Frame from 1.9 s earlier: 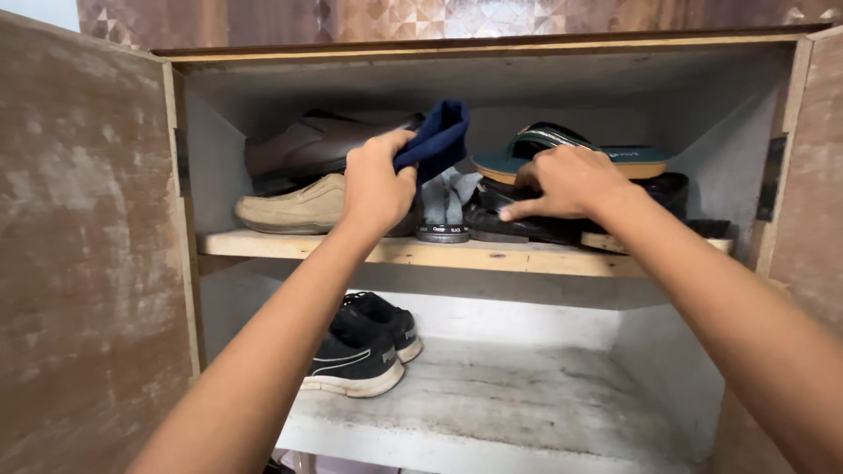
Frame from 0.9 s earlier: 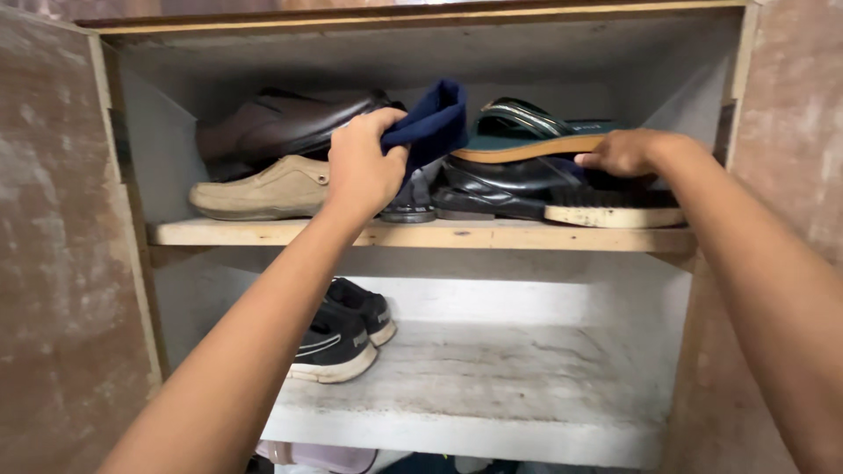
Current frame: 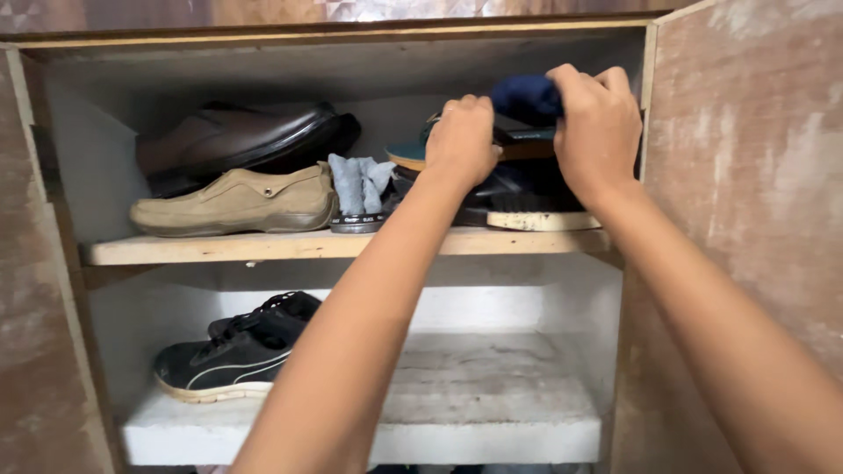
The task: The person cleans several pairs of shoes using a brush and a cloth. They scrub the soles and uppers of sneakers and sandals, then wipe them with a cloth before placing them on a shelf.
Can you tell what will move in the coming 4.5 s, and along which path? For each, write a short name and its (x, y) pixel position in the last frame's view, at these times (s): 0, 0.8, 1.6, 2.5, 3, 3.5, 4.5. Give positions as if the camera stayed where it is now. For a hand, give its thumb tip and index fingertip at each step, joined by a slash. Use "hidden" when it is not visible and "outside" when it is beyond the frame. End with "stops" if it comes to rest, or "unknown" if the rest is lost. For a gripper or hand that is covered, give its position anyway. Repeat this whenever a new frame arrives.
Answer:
navy blue cloth: (526, 99) (550, 98) (530, 113) (511, 163) (518, 181) (531, 183) (530, 179)
teal flip-flop with tan sole: (501, 141) (452, 159) (427, 164) (421, 156) (418, 159) (422, 148) (427, 142)
left hand: (501, 155)/(487, 113) (494, 172)/(507, 145) (472, 167)/(473, 148) (483, 169)/(467, 139) (467, 156)/(462, 136) (472, 139)/(471, 124) (478, 135)/(476, 113)
right hand: (569, 113)/(552, 83) (577, 117)/(579, 99) (559, 131)/(561, 114) (530, 165)/(533, 162) (516, 169)/(528, 153) (534, 166)/(544, 159) (525, 168)/(526, 160)

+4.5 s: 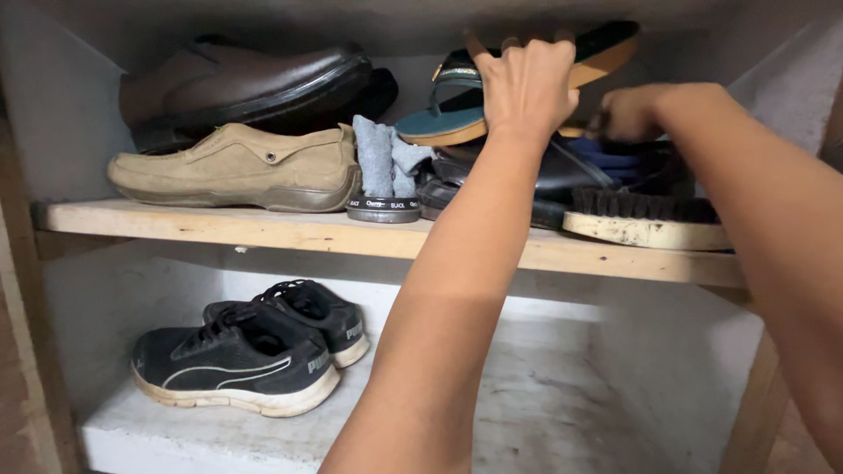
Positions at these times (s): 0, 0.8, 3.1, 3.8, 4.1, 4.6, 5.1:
teal flip-flop with tan sole: (487, 99) (447, 108) hidden hidden hidden hidden hidden
left hand: (559, 88)/(559, 57) (557, 113)/(544, 68) (345, 364)/(352, 323) outside outside outside outside
right hand: (610, 140)/(610, 130) (541, 104)/(535, 89) (509, 358)/(517, 328) outside outside outside outside

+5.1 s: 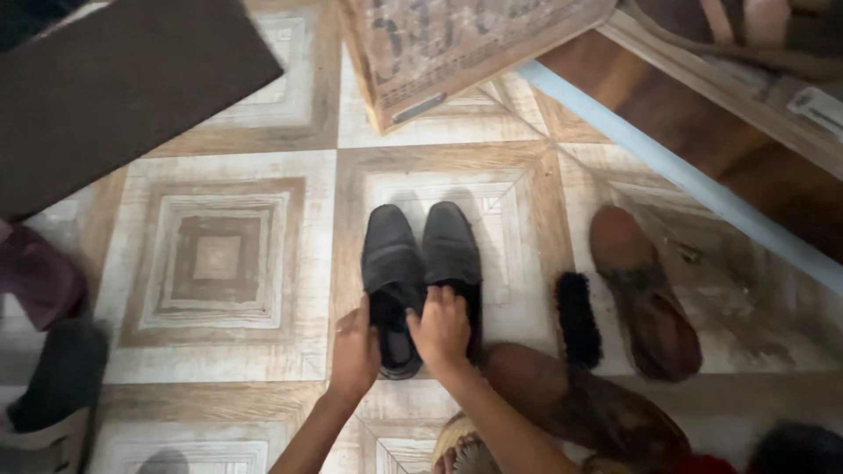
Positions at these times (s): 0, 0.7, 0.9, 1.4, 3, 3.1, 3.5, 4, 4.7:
black leather loafer: (393, 279) (366, 297) (361, 298) (363, 306) hidden (690, 130) hidden hidden hidden
black leather loafer: (452, 270) (417, 266) (412, 256) (409, 264) hidden (811, 194) hidden hidden hidden
left hand: (371, 329)/(360, 294) (268, 319)/(253, 305) (269, 319)/(257, 305) (336, 297)/(334, 275) unknown
right hand: (409, 310)/(429, 293) (394, 306)/(404, 296) (397, 299)/(403, 285) (412, 316)/(419, 308) unknown

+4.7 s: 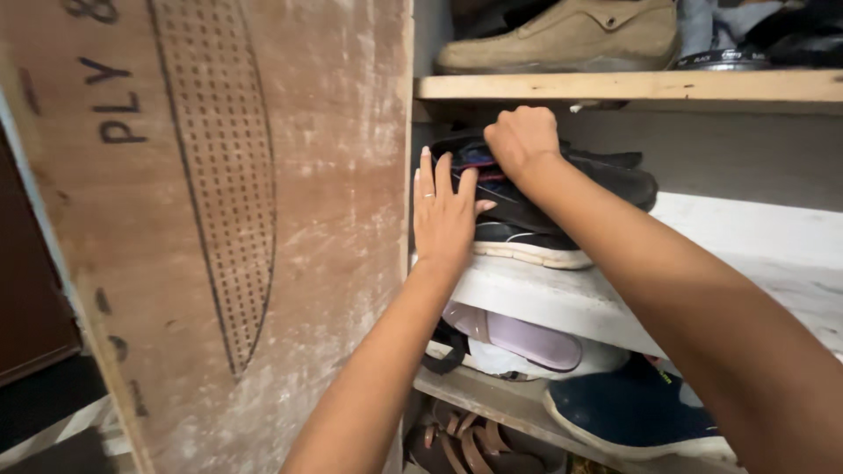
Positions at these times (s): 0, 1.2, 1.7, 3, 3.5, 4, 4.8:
black leather loafer: (580, 161) (556, 129) (543, 132) (542, 134) hidden hidden hidden
black leather loafer: (547, 200) (544, 173) (531, 175) (544, 168) (572, 218) hidden hidden
left hand: (493, 203)/(472, 173) (490, 184)/(475, 161) (506, 209)/(490, 166) (529, 198)/(523, 158) (598, 425)/(622, 405) outside outside
right hand: (508, 141)/(507, 146) (609, 120)/(612, 117) (584, 143)/(591, 130) (626, 190)/(620, 123) (752, 309)/(732, 293) outside outside

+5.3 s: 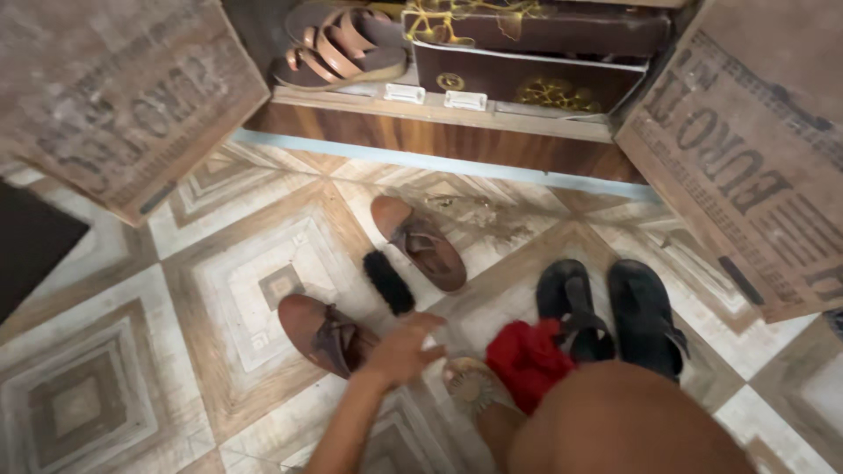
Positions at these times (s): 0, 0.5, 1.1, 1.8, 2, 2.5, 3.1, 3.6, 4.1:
black thong sandal: (570, 309) (548, 316) (469, 284) (160, 451) (160, 440) (181, 446) stops
black thong sandal: (645, 320) (618, 311) (503, 226) (199, 393) (210, 380) (209, 373) (228, 372) (211, 362) (234, 370)
shoe brush with orange wooden back: (389, 282) (389, 282) (389, 282) (389, 282) (389, 282) (365, 272) (341, 280) (293, 326) (289, 319)
left hand: (440, 351)/(437, 322) (435, 348)/(434, 325) (369, 360)/(364, 356) (74, 414)/(84, 413) (188, 442)/(178, 458) (225, 384)/(223, 397) (185, 419)/(220, 381) (155, 409)/(203, 359) (186, 428)/(223, 375)
right hand: (557, 356)/(585, 324) (593, 340)/(625, 330) (504, 278)/(520, 264) (211, 414)/(206, 395) (278, 383)/(267, 369) (370, 301)/(376, 262) (339, 295)/(337, 296) (289, 337)/(297, 319) (286, 331)/(284, 320)

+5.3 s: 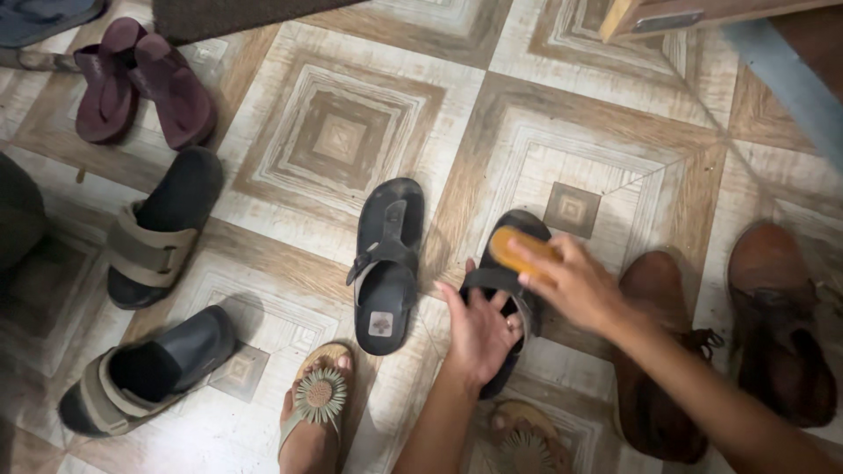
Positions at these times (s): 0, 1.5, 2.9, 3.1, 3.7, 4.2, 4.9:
black thong sandal: (503, 296) (515, 287) (512, 293) (507, 305) (508, 299) (538, 292) (515, 302)
shoe brush with orange wooden back: (524, 254) (538, 279) (612, 271) (567, 282) (593, 290) (572, 293) (598, 307)
left hand: (433, 281)/(476, 254) (477, 280)/(534, 273) (547, 314)/(549, 279) (552, 337)/(563, 313) (540, 329)/(547, 320) (492, 269)/(529, 265) (507, 275)/(506, 293)
right hand: (525, 284)/(510, 246) (531, 294)/(532, 257) (604, 301)/(599, 263) (564, 316)/(554, 276) (598, 318)/(581, 277) (563, 323)/(578, 282) (583, 345)/(590, 305)

